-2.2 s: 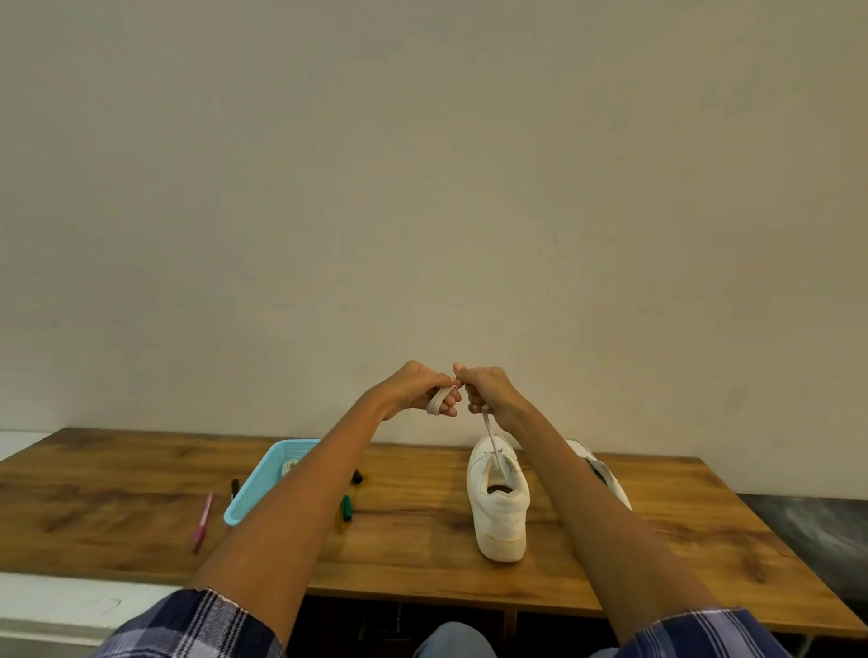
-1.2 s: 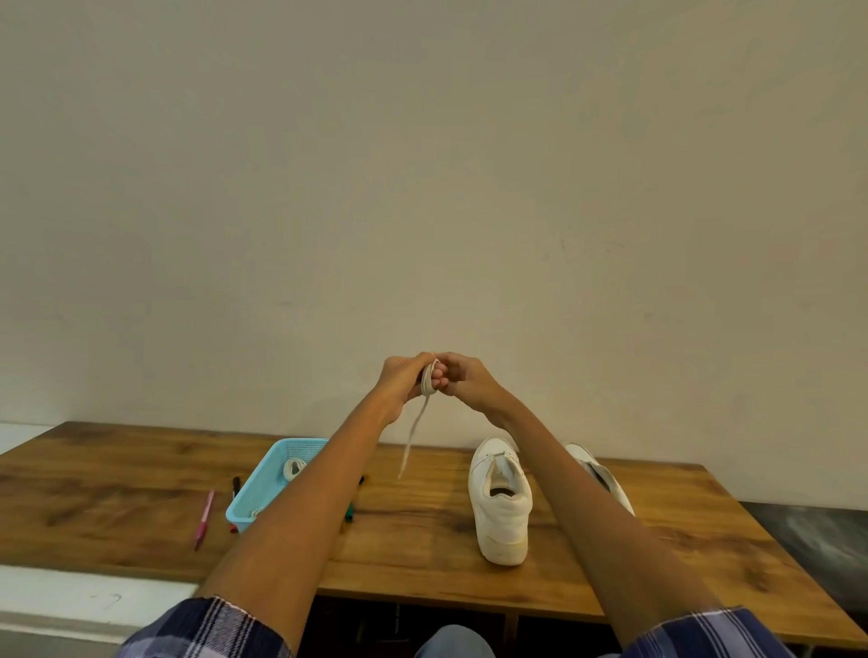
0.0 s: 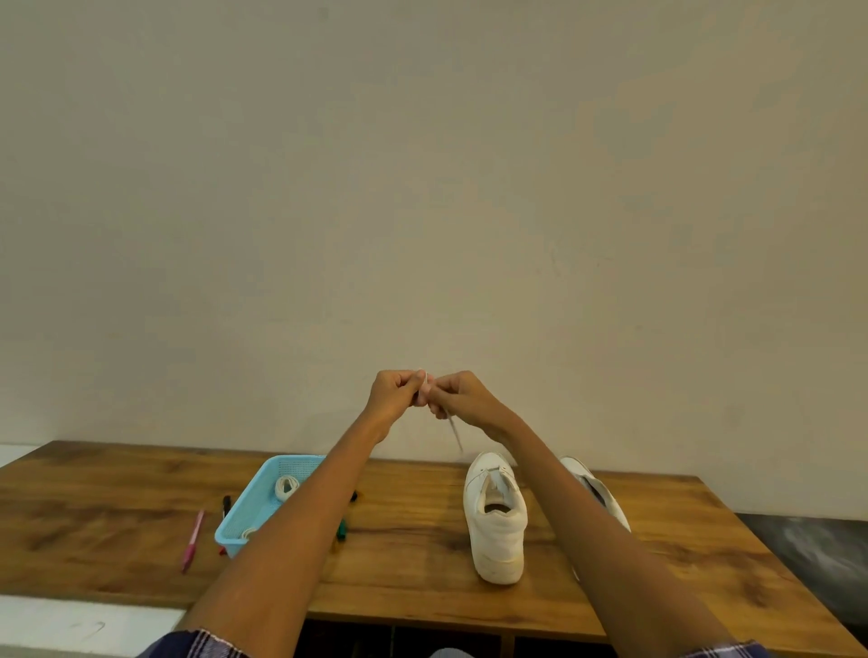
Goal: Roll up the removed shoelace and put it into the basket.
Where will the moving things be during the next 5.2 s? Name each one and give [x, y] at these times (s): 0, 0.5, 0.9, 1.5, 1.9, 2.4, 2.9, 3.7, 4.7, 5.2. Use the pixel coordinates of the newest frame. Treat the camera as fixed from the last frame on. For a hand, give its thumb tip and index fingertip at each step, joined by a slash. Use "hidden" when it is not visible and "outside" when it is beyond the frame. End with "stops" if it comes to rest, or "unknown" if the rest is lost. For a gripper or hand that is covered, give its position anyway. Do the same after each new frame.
white shoelace: [426, 389] [441, 405] [446, 419] [422, 390] [424, 402] [414, 389] [411, 386] [414, 397] [342, 448] [292, 484]
left hand: [421, 372]/[430, 394] [443, 386]/[455, 400] [450, 401]/[462, 416] [419, 374]/[432, 379] [423, 383]/[437, 390] [407, 372]/[424, 374] [401, 389]/[419, 380] [415, 407]/[426, 408] [347, 451]/[351, 457] [249, 467]/[260, 474]
right hand: [423, 385]/[420, 408] [448, 367]/[442, 387] [461, 372]/[450, 377] [423, 416]/[418, 417] [441, 401]/[438, 366] [421, 418]/[401, 406] [415, 397]/[423, 401] [420, 403]/[427, 418] [351, 453]/[351, 466] [299, 482]/[307, 492]

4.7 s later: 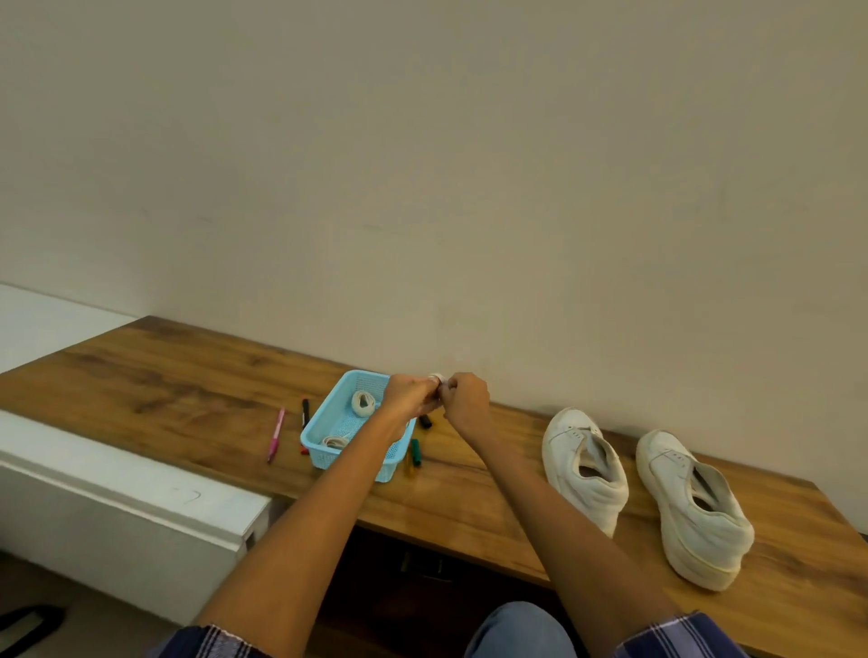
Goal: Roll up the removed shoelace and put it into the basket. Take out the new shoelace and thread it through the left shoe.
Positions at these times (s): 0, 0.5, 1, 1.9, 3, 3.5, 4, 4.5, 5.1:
white shoelace: [437, 379] [378, 403] [375, 452] [375, 455] [375, 455] [375, 455] [375, 455] [375, 455] hidden
white shoelace: [364, 403] [364, 403] [364, 403] [362, 403] [488, 363] [533, 378] [541, 391] [533, 437] [551, 399]
left hand: [441, 382]/[443, 389] [336, 378]/[346, 387] [322, 406]/[327, 399] [326, 410]/[326, 397] [391, 381]/[388, 372] [536, 381]/[530, 370] [532, 388]/[535, 395] [557, 391]/[546, 370] [550, 302]/[554, 314]
right hand: [442, 385]/[442, 399] [383, 403]/[391, 414] [378, 451]/[391, 449] [382, 415]/[369, 410] [492, 364]/[492, 356] [539, 395]/[540, 373] [553, 394]/[551, 383] [556, 361]/[552, 358] [537, 416]/[535, 393]

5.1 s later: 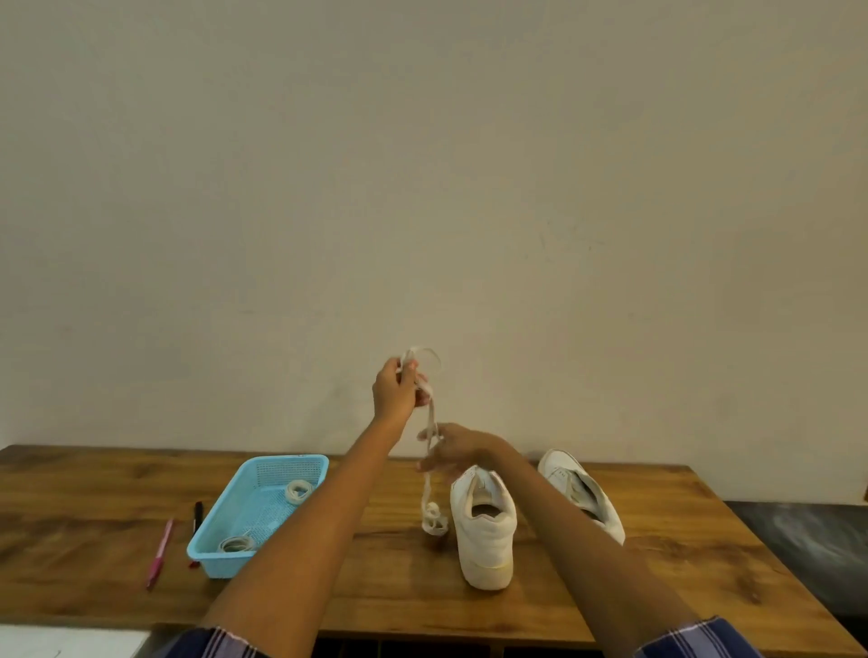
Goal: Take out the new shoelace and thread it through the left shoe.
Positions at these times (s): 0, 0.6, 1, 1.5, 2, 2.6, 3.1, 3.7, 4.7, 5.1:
white shoelace: [431, 448] [429, 458] [422, 469] [423, 462] [383, 481] [413, 375] [416, 522] [411, 511] [413, 520] [417, 523]
left hand: [408, 358]/[415, 368] [380, 384]/[382, 384] [415, 377]/[411, 380] [428, 377]/[432, 381] [389, 429]/[390, 436] [377, 371]/[380, 370] [427, 387]/[421, 412] [428, 400]/[427, 380] [457, 436]/[463, 443] [468, 455]/[475, 464]
right hand: [418, 468]/[419, 444] [456, 349]/[440, 341] [439, 380]/[430, 389] [492, 360]/[480, 360] [518, 359]/[517, 343] [524, 421]/[520, 426] [469, 423]/[452, 421] [442, 425]/[454, 387] [467, 438]/[467, 436] [485, 423]/[492, 421]

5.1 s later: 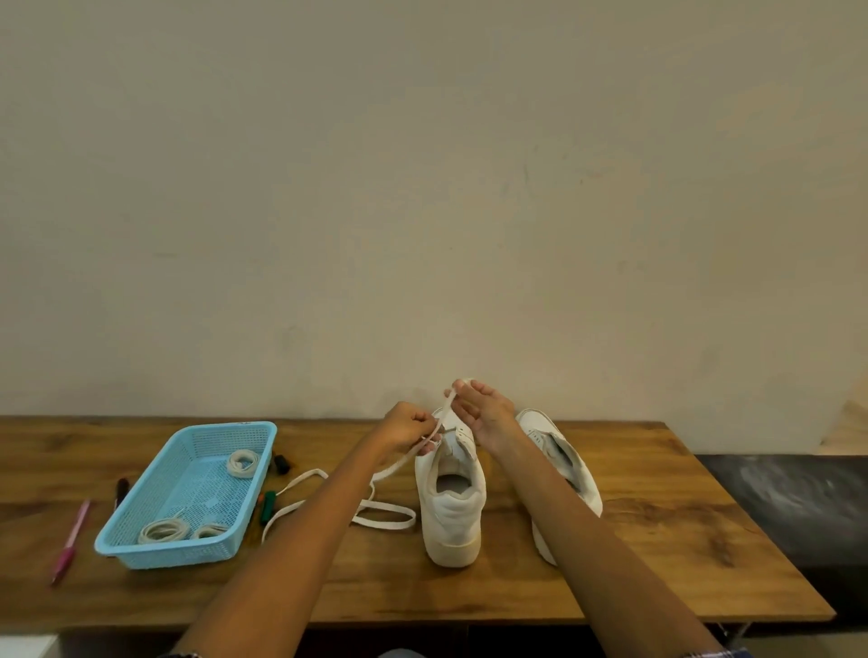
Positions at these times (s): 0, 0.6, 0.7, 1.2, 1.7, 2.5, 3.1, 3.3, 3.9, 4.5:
white shoelace: [376, 499] [393, 518] [400, 523] [349, 499] [347, 503] [345, 497] [401, 514] [407, 512] [410, 501] [409, 497]
left hand: [434, 422]/[442, 432] [433, 476]/[428, 480] [439, 450]/[433, 448] [442, 418]/[437, 419] [447, 428]/[449, 434] [451, 431]/[450, 433] [431, 435]/[435, 436] [394, 412]/[403, 419] [409, 423]/[405, 429] [449, 407]/[439, 406]
right hand: [453, 387]/[461, 384] [487, 453]/[489, 458] [488, 454]/[491, 457] [473, 426]/[469, 427] [472, 421]/[460, 418] [468, 430]/[467, 431] [448, 434]/[464, 421] [445, 439]/[458, 426] [461, 433]/[482, 425] [453, 411]/[443, 407]

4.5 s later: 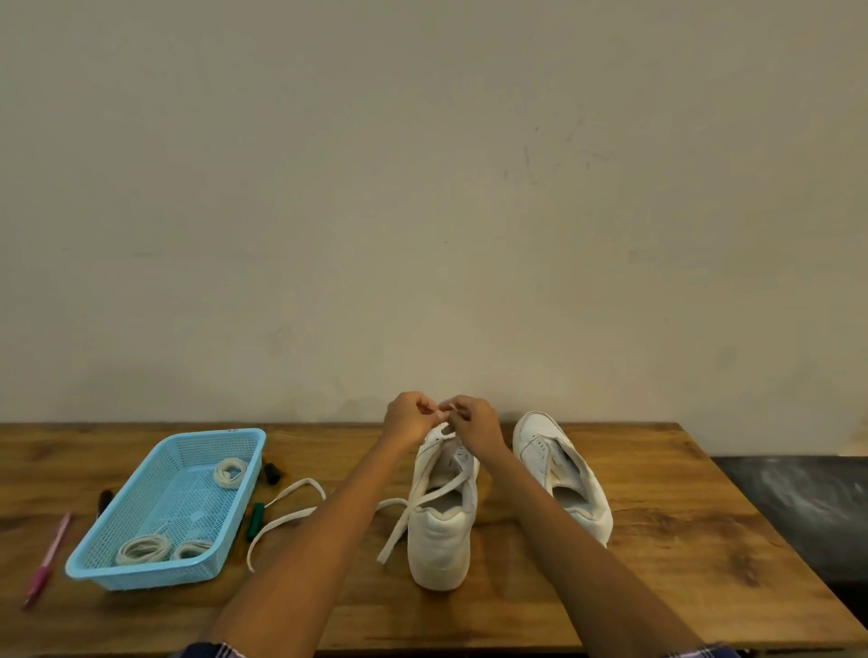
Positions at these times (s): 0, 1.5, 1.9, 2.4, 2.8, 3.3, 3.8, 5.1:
white shoelace: [404, 509] [400, 510] [401, 508] [400, 507] [404, 500] [379, 515] [442, 427] [399, 506]
left hand: [446, 412]/[435, 411] [425, 450]/[431, 453] [437, 429]/[432, 442] [445, 446]/[439, 436] [445, 432]/[445, 439] [405, 418]/[417, 430] [397, 426]/[406, 433] [413, 450]/[415, 439]
right hand: [450, 416]/[441, 412] [453, 441]/[447, 446] [453, 436]/[446, 428] [454, 436]/[449, 435] [456, 445]/[450, 431] [391, 534]/[385, 515] [442, 421]/[441, 425] [406, 501]/[415, 507]

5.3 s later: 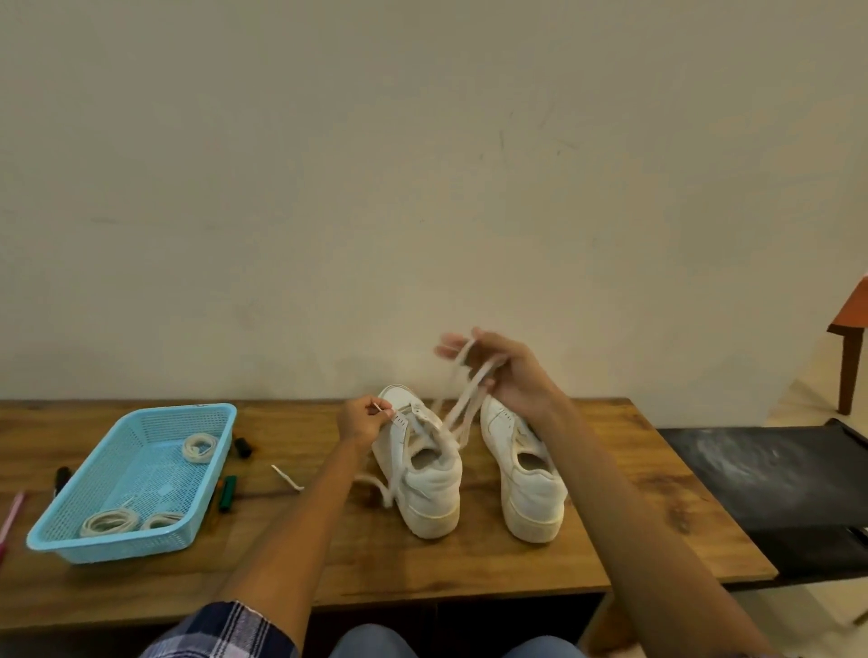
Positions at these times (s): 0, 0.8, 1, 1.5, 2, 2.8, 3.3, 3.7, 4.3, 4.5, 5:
white shoelace: [454, 400] [475, 551] [466, 503] [455, 520] [446, 541] [438, 544] [428, 538] [465, 495] [473, 457] [470, 456] [482, 455]
left hand: [390, 416]/[391, 413] [389, 417]/[386, 409] [391, 416]/[386, 415] [370, 415]/[366, 414] [350, 375]/[341, 377] [378, 443]/[379, 443] [334, 461]/[343, 453] [312, 470]/[322, 469] [351, 454]/[354, 446] [359, 446]/[362, 443] [403, 399]/[400, 404]
right hand: [467, 334]/[454, 347] [475, 455]/[480, 459] [451, 387]/[461, 390] [409, 423]/[438, 413] [422, 420]/[443, 413] [420, 409]/[444, 414] [381, 423]/[382, 423] [360, 502]/[349, 492] [494, 332]/[494, 347] [463, 404]/[467, 419] [418, 416]/[429, 415]

